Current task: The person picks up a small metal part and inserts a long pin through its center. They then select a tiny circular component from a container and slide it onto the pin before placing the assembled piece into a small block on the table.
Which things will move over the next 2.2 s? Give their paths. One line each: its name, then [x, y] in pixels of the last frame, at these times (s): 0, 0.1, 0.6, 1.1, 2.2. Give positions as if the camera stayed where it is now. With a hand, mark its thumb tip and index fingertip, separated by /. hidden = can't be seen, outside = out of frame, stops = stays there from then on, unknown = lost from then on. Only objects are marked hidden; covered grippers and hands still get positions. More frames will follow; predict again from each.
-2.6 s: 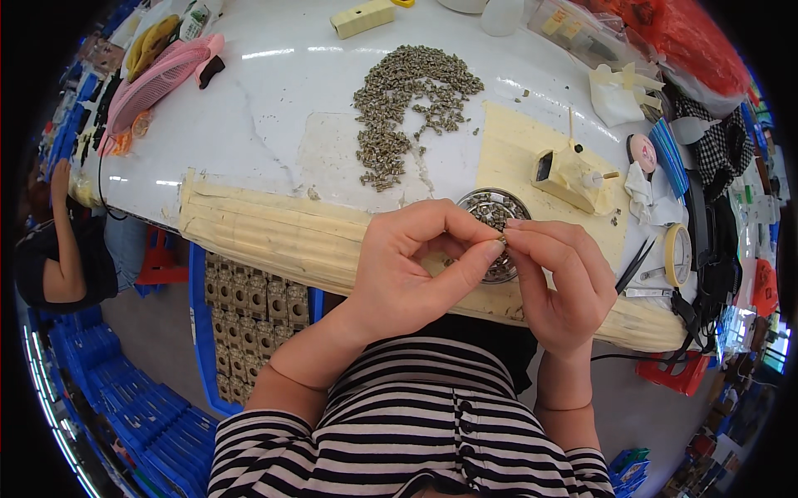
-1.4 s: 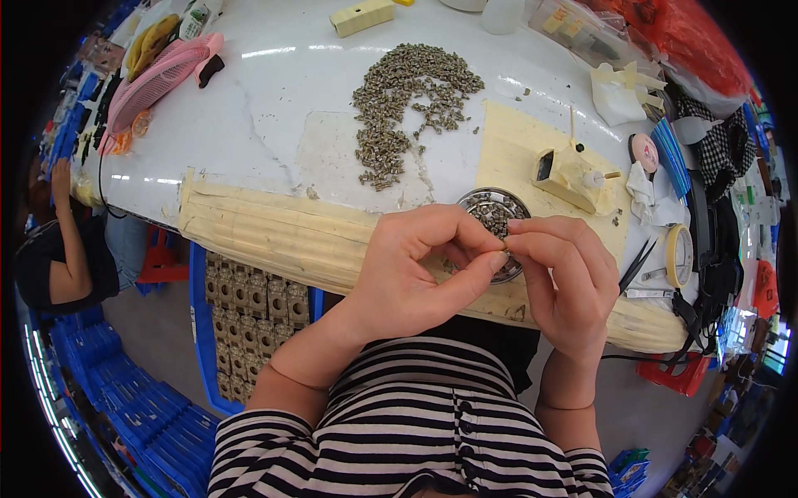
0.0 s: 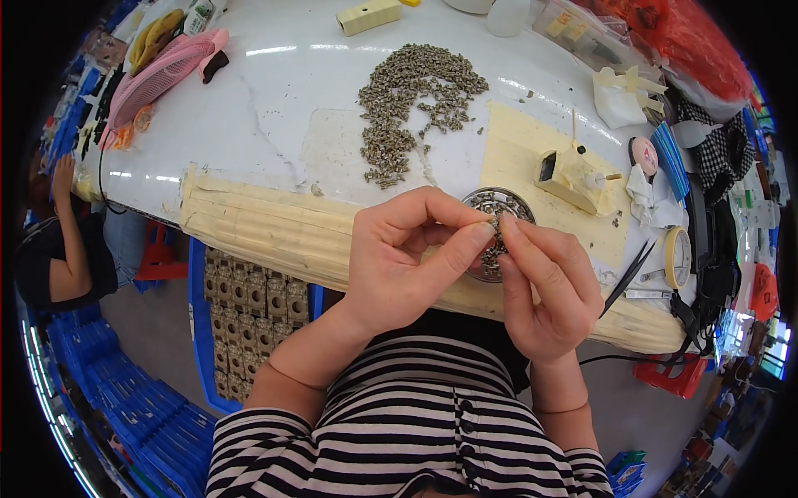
small metal part: [494, 222] [493, 223] [501, 230] [504, 237] [505, 235]
left hand: [478, 229]/[482, 223] [479, 235]/[483, 227] [485, 243]/[490, 235] [489, 252]/[494, 244] [490, 251]/[494, 243]
right hand: [495, 250]/[504, 218] [494, 253]/[501, 221] [502, 244]/[511, 221] [511, 244]/[517, 231] [508, 245]/[519, 233]

